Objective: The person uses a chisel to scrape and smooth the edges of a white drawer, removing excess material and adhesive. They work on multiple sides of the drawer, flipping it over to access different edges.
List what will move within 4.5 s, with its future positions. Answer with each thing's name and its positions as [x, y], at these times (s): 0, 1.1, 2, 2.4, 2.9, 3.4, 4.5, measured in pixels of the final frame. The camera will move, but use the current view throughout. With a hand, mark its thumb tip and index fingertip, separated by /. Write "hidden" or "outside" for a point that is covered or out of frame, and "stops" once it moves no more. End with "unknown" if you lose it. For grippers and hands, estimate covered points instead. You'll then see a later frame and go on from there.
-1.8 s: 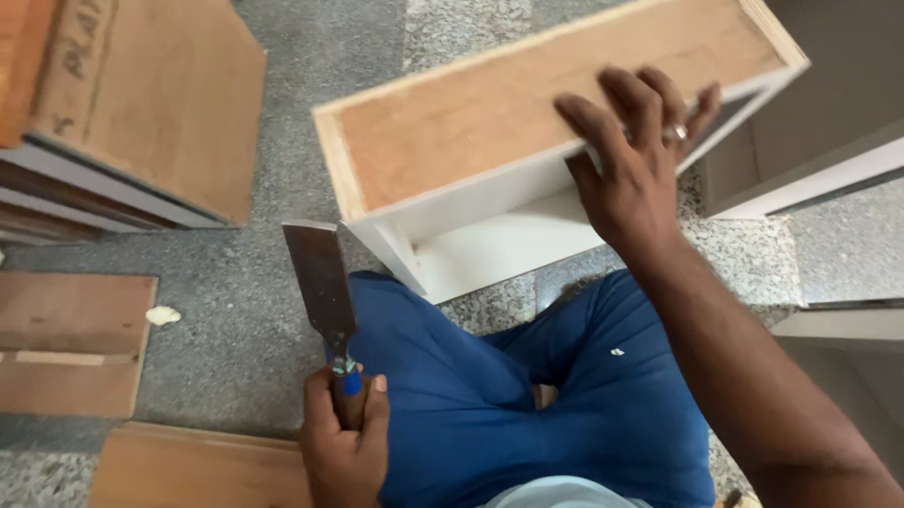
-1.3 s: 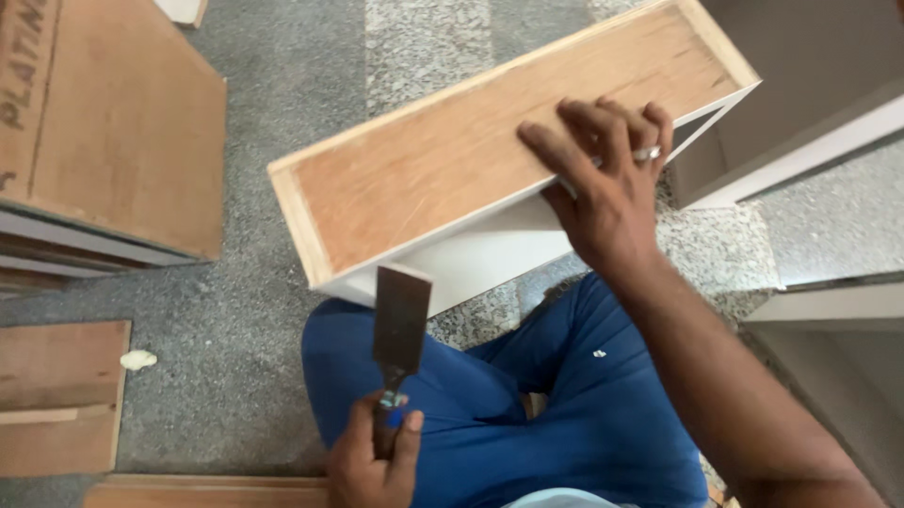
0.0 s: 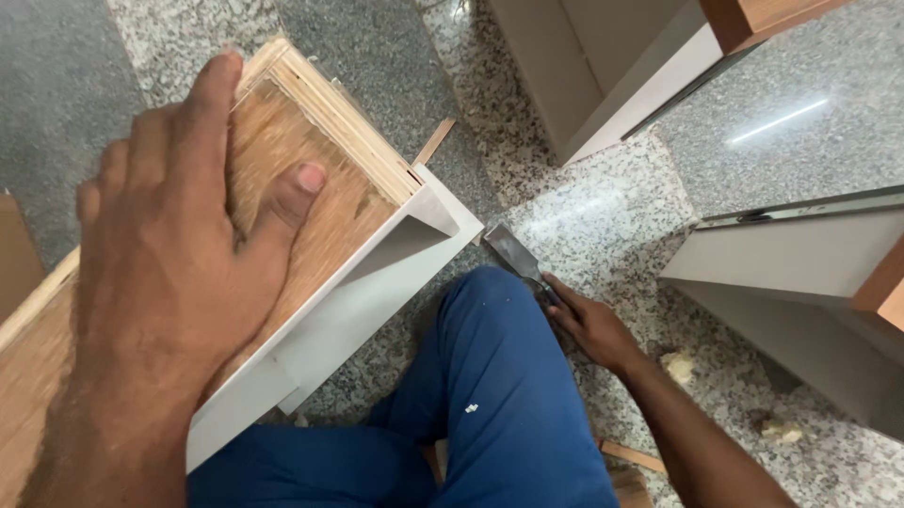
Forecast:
chisel with wooden handle and blue band: [534, 277] [517, 252] [507, 236] [492, 230] [481, 220] [476, 213] [467, 207]
left hand: [313, 185]/[219, 66] [319, 188]/[224, 73] [328, 193]/[237, 74] [315, 195]/[228, 75] [314, 202]/[229, 84] [315, 202]/[234, 87] [322, 201]/[239, 87]
right hand: [549, 309]/[545, 276] [528, 278]/[522, 247] [518, 258]/[510, 226] [505, 255]/[500, 223] [496, 247]/[491, 215] [488, 241]/[485, 210] [479, 235]/[476, 204]

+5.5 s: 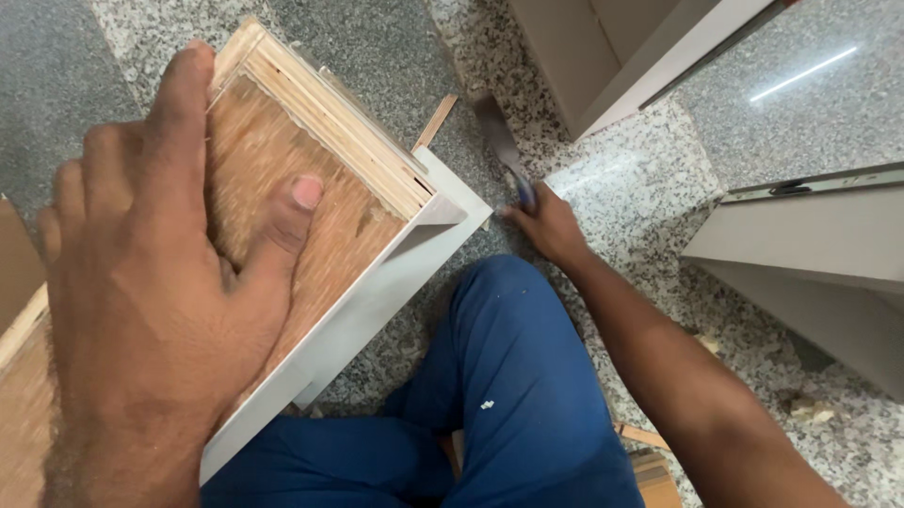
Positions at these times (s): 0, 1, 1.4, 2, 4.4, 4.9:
plywood drawer with white interior: [254, 275] [251, 268] [241, 255] [166, 391] [168, 394] [137, 409]
chisel with wooden handle and blue band: [511, 162] [422, 98] [422, 87] [562, 245] [326, 397] hidden
left hand: [308, 206]/[185, 65] [322, 176]/[199, 35] [337, 160]/[223, 31] [433, 409]/[394, 359] [306, 440]/[316, 396] [303, 418]/[306, 378]
right hand: [505, 215]/[529, 209] [440, 152]/[450, 127] [434, 135]/[446, 119] [548, 279]/[562, 284] [437, 279]/[422, 139] unknown

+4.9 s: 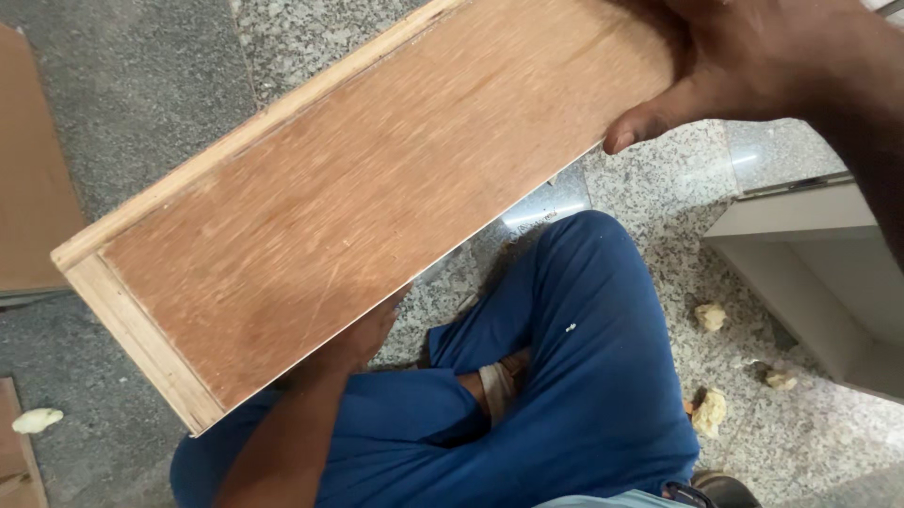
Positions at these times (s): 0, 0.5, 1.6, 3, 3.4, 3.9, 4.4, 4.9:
plywood drawer with white interior: [397, 190] [384, 191] [377, 202] [434, 178] stops
left hand: [392, 306]/[400, 268] [436, 290]/[446, 255] [469, 260]/[464, 235] [495, 217]/[504, 213] [449, 202]/[458, 195] [435, 220]/[444, 210] [427, 241]/[436, 226] [401, 260]/[410, 239]

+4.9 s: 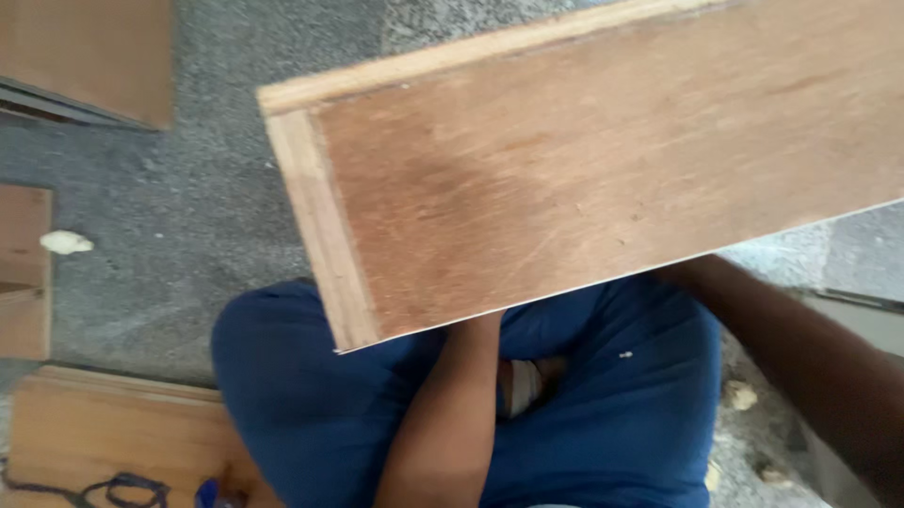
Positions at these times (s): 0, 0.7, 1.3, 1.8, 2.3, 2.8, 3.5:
chisel with wooden handle and blue band: hidden hidden hidden [490, 280] [525, 289] [538, 282] [537, 284]
left hand: [467, 231]/[481, 214] [450, 230]/[458, 211] [417, 252]/[426, 251] [399, 253]/[400, 250] [383, 189]/[383, 195] [382, 178]/[384, 179] [379, 157]/[381, 160]
right hand: [625, 231]/[615, 204] [586, 256]/[577, 228] [526, 261]/[528, 235] [540, 296]/[519, 268] [590, 313]/[574, 280] stops

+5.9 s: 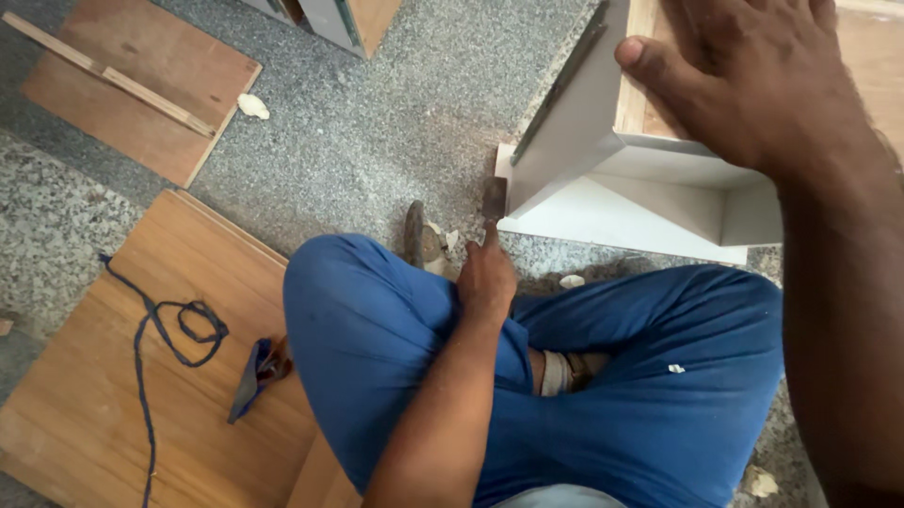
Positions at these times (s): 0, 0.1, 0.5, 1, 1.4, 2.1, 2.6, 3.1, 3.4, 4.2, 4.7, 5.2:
plywood drawer with white interior: hidden hidden [688, 133] [696, 124] [709, 128] [720, 124] [722, 129] [725, 141] [757, 151] [813, 122] [819, 99] [788, 117]
chisel with wooden handle and blue band: [492, 223] [488, 214] [494, 207] [484, 183] [458, 143] [466, 144] [464, 140] [452, 118] [454, 132] [444, 166] stops
left hand: [501, 251]/[489, 220] [497, 243]/[488, 214] [501, 235]/[492, 206] [501, 207]/[478, 181] [489, 160]/[484, 152] [503, 152]/[504, 145] [497, 133]/[496, 130] [470, 121]/[471, 121] [493, 97]/[487, 82] [645, 141]/[630, 113] [803, 249]/[730, 164] [615, 171]/[628, 178]

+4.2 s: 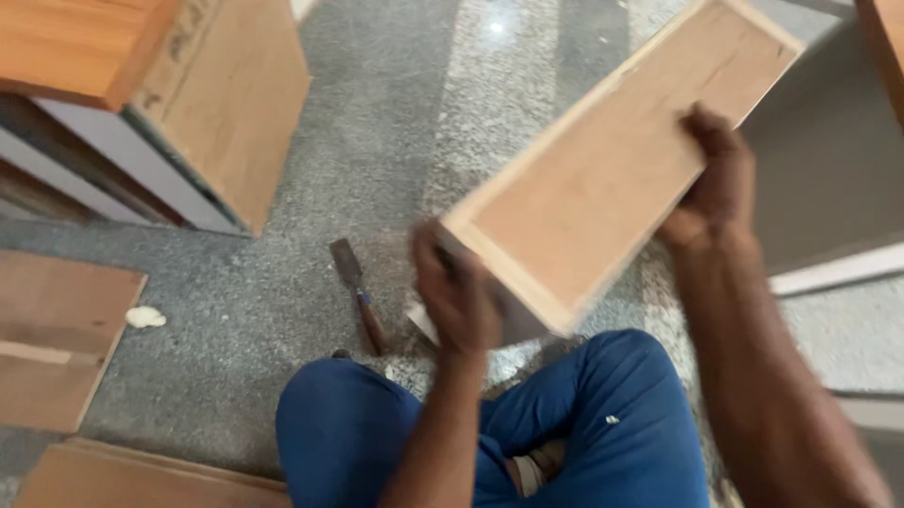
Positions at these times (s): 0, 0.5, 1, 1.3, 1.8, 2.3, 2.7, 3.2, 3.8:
plywood drawer with white interior: [607, 183] [595, 164] [592, 171] [572, 159] [570, 149] [569, 147] [558, 135] [564, 146] [566, 145]
left hand: [478, 253]/[466, 230] [625, 294]/[552, 245] [481, 271]/[497, 269] [468, 241]/[467, 232] [475, 234]/[476, 235] [474, 227]/[476, 230] [476, 235]/[474, 236] [475, 234]/[466, 232] [465, 236]/[460, 239]
right hand: [695, 117]/[670, 117] [692, 69]/[656, 69] [651, 64]/[640, 60] [564, 100]/[575, 51] [562, 104]/[566, 63] [557, 103]/[560, 63] [547, 104]/[574, 36] [552, 96]/[558, 95] [557, 107]/[558, 103]

